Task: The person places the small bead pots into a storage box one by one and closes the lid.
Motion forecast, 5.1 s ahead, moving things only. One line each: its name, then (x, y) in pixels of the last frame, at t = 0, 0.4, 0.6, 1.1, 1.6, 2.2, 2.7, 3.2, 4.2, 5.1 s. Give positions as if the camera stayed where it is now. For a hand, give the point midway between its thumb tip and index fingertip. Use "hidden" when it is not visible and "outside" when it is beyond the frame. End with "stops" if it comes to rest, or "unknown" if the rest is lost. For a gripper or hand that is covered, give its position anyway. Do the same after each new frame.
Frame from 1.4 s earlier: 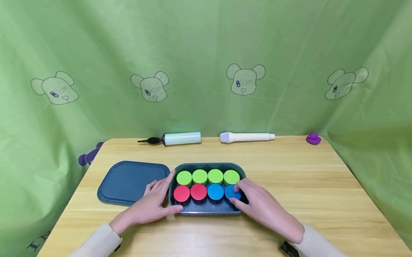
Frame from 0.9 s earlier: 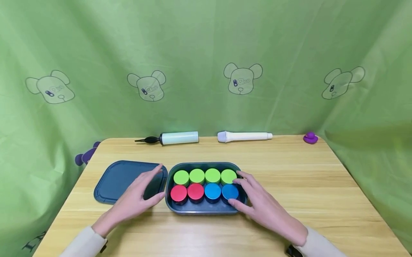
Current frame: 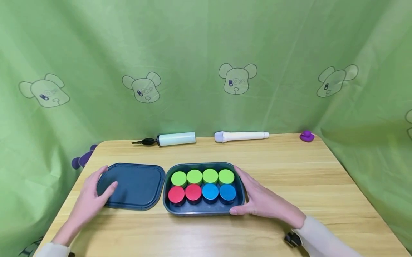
dark blue box lid: (130, 186) (130, 186) (129, 186) (129, 186) (128, 186) (124, 186) (121, 187) (121, 181) (159, 173) (188, 170)
left hand: (124, 172) (117, 174) (117, 178) (114, 179) (113, 179) (109, 176) (101, 177) (100, 177) (136, 166) (163, 161)
right hand: (241, 184) (242, 184) (242, 184) (242, 185) (242, 185) (242, 185) (242, 184) (242, 185) (242, 184) (245, 156)

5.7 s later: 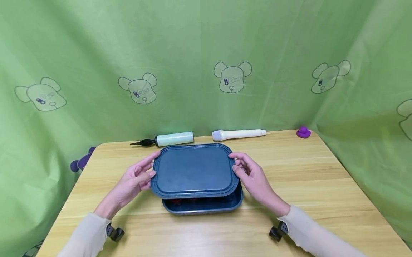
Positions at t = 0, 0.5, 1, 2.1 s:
dark blue box lid: (194, 170) (197, 161) (200, 157) (201, 180)
left hand: (168, 161) (170, 166) (170, 162) (181, 177)
right hand: (241, 160) (248, 154) (252, 157) (241, 171)

